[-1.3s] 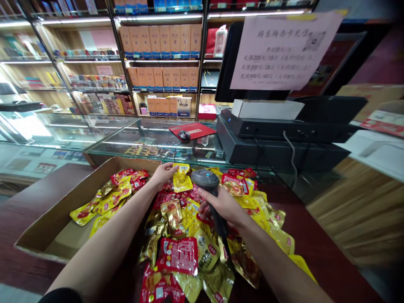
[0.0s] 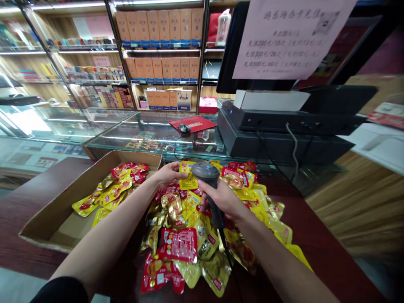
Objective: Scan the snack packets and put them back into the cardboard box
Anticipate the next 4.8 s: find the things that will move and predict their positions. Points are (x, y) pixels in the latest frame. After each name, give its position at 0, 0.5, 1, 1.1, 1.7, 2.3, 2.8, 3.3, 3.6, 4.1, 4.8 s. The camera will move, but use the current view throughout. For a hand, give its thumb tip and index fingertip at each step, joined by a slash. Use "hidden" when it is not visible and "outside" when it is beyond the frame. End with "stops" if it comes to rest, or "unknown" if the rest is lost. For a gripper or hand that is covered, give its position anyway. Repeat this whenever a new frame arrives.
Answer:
black barcode scanner: (210, 181) (211, 181) (210, 181) (209, 182) (204, 187) (219, 177) (214, 180) (214, 179) (211, 181) (202, 188) (201, 190)
yellow snack packet: (187, 175) (188, 176) (177, 160) (169, 158) (126, 182) stops
red snack packet: hidden hidden hidden hidden hidden (196, 185) (196, 185) (193, 181) (184, 167) stops
left hand: (190, 176)/(188, 168) (190, 177)/(190, 167) (178, 162)/(175, 155) (169, 159)/(166, 152) (130, 152)/(130, 148) (194, 170)/(191, 165) (180, 177)/(186, 167) (195, 184)/(194, 178) (187, 165)/(187, 165) (184, 161)/(184, 162) (185, 162)/(184, 162)
right hand: (197, 181)/(199, 186) (197, 181)/(198, 182) (196, 182)/(199, 185) (195, 183)/(198, 186) (190, 188)/(193, 191) (205, 178)/(204, 183) (202, 179)/(203, 182) (202, 179)/(201, 181) (199, 183)/(201, 184) (190, 192)/(194, 193) (189, 194)/(193, 196)

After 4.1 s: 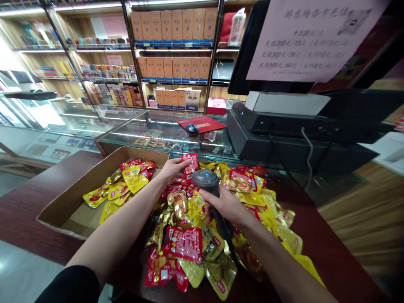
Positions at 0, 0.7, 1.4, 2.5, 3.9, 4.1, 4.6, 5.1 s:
black barcode scanner: (210, 189) (209, 190) (214, 187) (228, 186) (220, 185) stops
red snack packet: (190, 164) (190, 165) (183, 156) (101, 197) stops
left hand: (192, 161)/(192, 162) (193, 162)/(192, 162) (184, 150)/(183, 150) (193, 173)/(191, 169) (194, 177)/(191, 172) (197, 182)/(194, 177) stops
right hand: (198, 192)/(201, 193) (197, 193)/(201, 196) (201, 190)/(202, 189) (215, 187)/(210, 188) (209, 183)/(212, 191) stops

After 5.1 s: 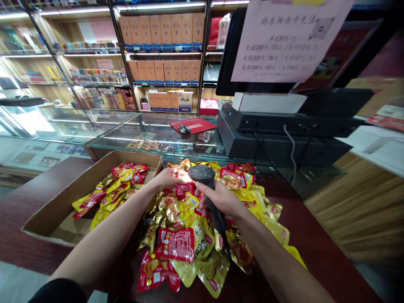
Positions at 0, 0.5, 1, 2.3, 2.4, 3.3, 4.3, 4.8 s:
black barcode scanner: (206, 183) (204, 186) (202, 188) (205, 183) (206, 183) (206, 183) (202, 187) (202, 191)
red snack packet: (184, 183) (151, 158) (118, 176) hidden hidden hidden hidden hidden
yellow snack packet: hidden hidden hidden (184, 174) (185, 175) (186, 174) (115, 151) (113, 169)
left hand: (189, 183)/(185, 178) (156, 158)/(153, 152) (122, 159)/(121, 153) (190, 177)/(182, 170) (190, 177)/(182, 170) (188, 178)/(183, 171) (117, 149)/(110, 144) (156, 181)/(151, 176)
right hand: (194, 183)/(198, 192) (192, 186)/(194, 191) (189, 190)/(192, 194) (194, 184)/(198, 191) (194, 183)/(199, 191) (195, 183)/(198, 190) (189, 192)/(191, 194) (189, 195)/(191, 193)

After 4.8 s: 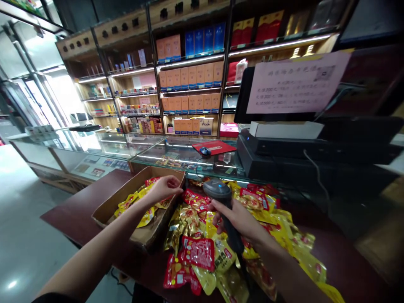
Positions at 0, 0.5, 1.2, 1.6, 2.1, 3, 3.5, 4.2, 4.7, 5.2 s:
black barcode scanner: (222, 200) (229, 196) (221, 194) (219, 196) (220, 195) (222, 193) (225, 194) (238, 188) (231, 190) (227, 193)
yellow snack packet: (152, 179) (149, 193) (149, 193) (149, 193) (149, 193) hidden hidden hidden hidden hidden
gold snack packet: (191, 221) (196, 205) (203, 186) (207, 186) (207, 185) (191, 172) (146, 196) hidden hidden hidden
red snack packet: hidden hidden hidden hidden hidden hidden hidden (212, 205) (199, 188) (206, 193)
left hand: (184, 191)/(179, 187) (211, 228)/(205, 216) (206, 186)/(200, 184) (210, 188)/(203, 183) (209, 191)/(205, 184) (191, 173)/(186, 169) (146, 168)/(144, 164) (214, 209)/(212, 203) (203, 183)/(201, 186) (208, 190)/(207, 187)
right hand: (211, 201)/(212, 202) (218, 195)/(218, 200) (211, 192)/(215, 198) (208, 195)/(211, 199) (209, 195)/(212, 201) (212, 193)/(213, 199) (215, 193)/(215, 201) (225, 189)/(228, 194) (221, 188)/(222, 197) (217, 190)/(220, 201)

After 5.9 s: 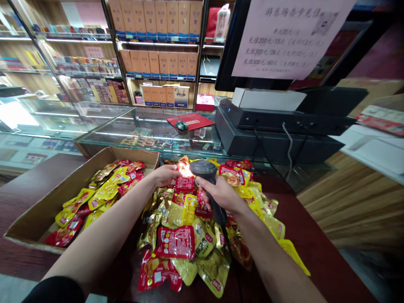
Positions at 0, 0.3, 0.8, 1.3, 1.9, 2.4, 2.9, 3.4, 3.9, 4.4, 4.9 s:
black barcode scanner: (208, 178) (208, 178) (209, 178) (199, 186) (217, 174) (215, 174) (217, 174) (216, 174) (200, 185) (199, 185) (203, 182)
red snack packet: (184, 178) (185, 177) (159, 160) (94, 189) hidden hidden hidden hidden hidden hidden hidden
red snack packet: hidden hidden hidden hidden (184, 181) (184, 181) (195, 166) (195, 164) (185, 167) (181, 166) (182, 165)
left hand: (187, 176)/(185, 172) (187, 175)/(185, 172) (161, 158)/(159, 156) (90, 158)/(92, 155) (187, 169)/(188, 165) (170, 189)/(175, 179) (188, 171)/(186, 163) (186, 161)/(190, 168) (184, 165)/(183, 164) stops
right hand: (197, 178)/(202, 189) (197, 177)/(201, 189) (197, 178)/(198, 190) (186, 186)/(190, 196) (204, 174)/(205, 185) (203, 174)/(204, 185) (206, 172)/(207, 182) (205, 173)/(207, 182) (188, 187)/(196, 195) (188, 188)/(193, 194) (192, 183)/(194, 191)

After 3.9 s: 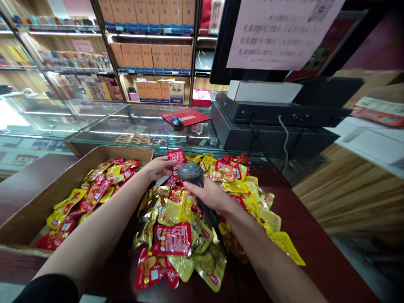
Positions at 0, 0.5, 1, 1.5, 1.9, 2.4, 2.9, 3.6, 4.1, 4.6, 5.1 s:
black barcode scanner: (195, 181) (194, 181) (198, 178) (202, 181) (207, 179) (212, 171) (202, 175) (203, 176) (203, 175) (203, 174) (196, 180)
red snack packet: (177, 162) (173, 162) (173, 161) (82, 144) hidden hidden hidden hidden hidden hidden hidden
red snack packet: hidden hidden hidden hidden hidden (177, 177) (178, 171) (181, 175) (181, 174) (168, 155) (89, 202)
left hand: (179, 162)/(178, 160) (178, 163)/(175, 161) (179, 161)/(177, 159) (110, 142)/(111, 139) (153, 157)/(152, 152) (176, 187)/(173, 176) (185, 172)/(181, 165) (188, 175)/(185, 169) (187, 174)/(185, 169) (172, 155)/(169, 150) (88, 153)/(88, 147)
right hand: (183, 183)/(191, 191) (183, 184)/(189, 191) (187, 180)/(189, 187) (188, 185)/(189, 190) (192, 184)/(194, 187) (199, 173)/(201, 181) (192, 175)/(196, 183) (192, 175)/(198, 184) (192, 174)/(197, 185) (193, 176)/(194, 183) (187, 187)/(187, 194)

